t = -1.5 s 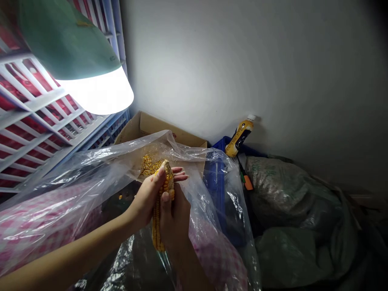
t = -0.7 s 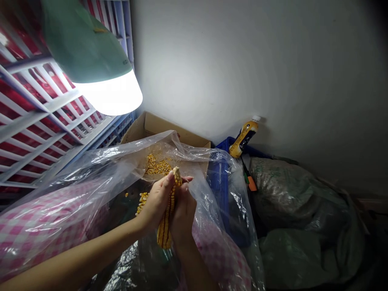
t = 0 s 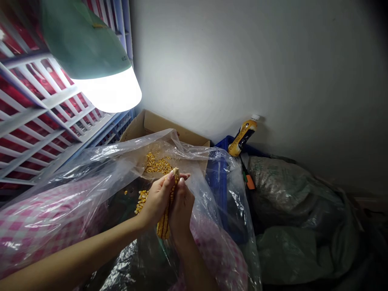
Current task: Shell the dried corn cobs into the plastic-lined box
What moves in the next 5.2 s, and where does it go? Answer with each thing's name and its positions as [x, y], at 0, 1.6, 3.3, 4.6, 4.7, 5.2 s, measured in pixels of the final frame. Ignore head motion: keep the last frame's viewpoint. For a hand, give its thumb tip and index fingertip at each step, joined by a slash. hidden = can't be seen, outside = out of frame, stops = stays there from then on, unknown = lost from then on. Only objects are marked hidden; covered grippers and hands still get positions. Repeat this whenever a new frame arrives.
yellow dried corn cob: [169, 205] [163, 183] [160, 183] [153, 176] [153, 176] [151, 171]
left hand: [174, 172]/[187, 174] [155, 143]/[168, 149] [156, 146]/[160, 153] [154, 140]/[161, 146] [154, 140]/[162, 147] [152, 138]/[159, 144]
right hand: [181, 180]/[166, 185] [174, 182]/[159, 190] [183, 178]/[156, 185] [161, 189]/[151, 194] [161, 189]/[151, 195] [164, 188]/[152, 196]

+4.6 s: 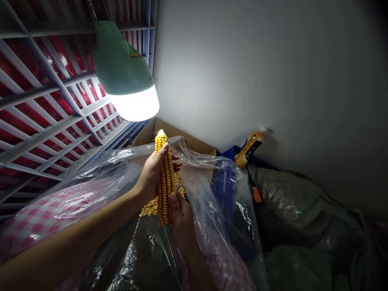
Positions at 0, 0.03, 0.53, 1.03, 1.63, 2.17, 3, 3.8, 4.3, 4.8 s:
yellow dried corn cob: [165, 179] [165, 179] [163, 175] [179, 178] [197, 206] [195, 197] [180, 178] [169, 182] [169, 181] [171, 172]
orange-handled screwdriver: [253, 186] [253, 186] [253, 186] [253, 186] [253, 186] [261, 177] [286, 216] [246, 242] [217, 261] [188, 209]
left hand: [168, 146]/[173, 153] [169, 146]/[174, 153] [167, 145]/[172, 150] [182, 165]/[185, 168] [199, 193]/[201, 196] [197, 191]/[201, 209] [180, 174]/[183, 181] [175, 182]/[174, 182] [173, 175]/[174, 181] [169, 167]/[180, 179]
right hand: [172, 193]/[161, 197] [172, 193]/[162, 198] [174, 192]/[162, 199] [190, 185]/[181, 186] [224, 176]/[211, 180] [266, 182]/[268, 179] [302, 230]/[289, 231] unknown

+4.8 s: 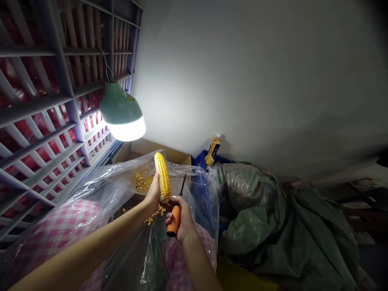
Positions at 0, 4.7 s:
yellow dried corn cob: [162, 176] [161, 185]
orange-handled screwdriver: [178, 205] [169, 201]

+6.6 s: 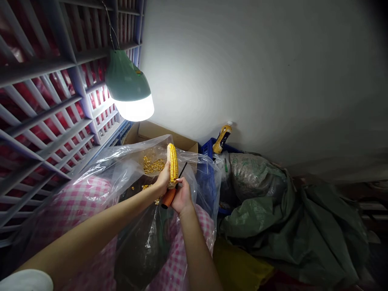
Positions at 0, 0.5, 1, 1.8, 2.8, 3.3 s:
orange-handled screwdriver: [175, 186] [174, 185] [175, 185] [174, 186] [176, 200] [178, 208]

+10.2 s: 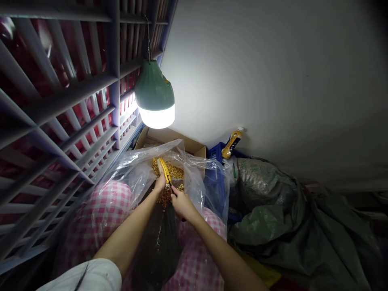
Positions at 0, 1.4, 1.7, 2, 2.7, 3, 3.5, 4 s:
orange-handled screwdriver: [173, 192] [172, 189] [172, 189] [169, 185] [176, 186] [175, 186] [177, 194] [174, 200]
right hand: [173, 194]/[172, 186] [170, 186]/[167, 183] [169, 186]/[167, 182] [168, 188]/[166, 183] [174, 189]/[171, 188] [174, 191]/[175, 189] [177, 200]/[176, 200] [175, 210]/[175, 201]

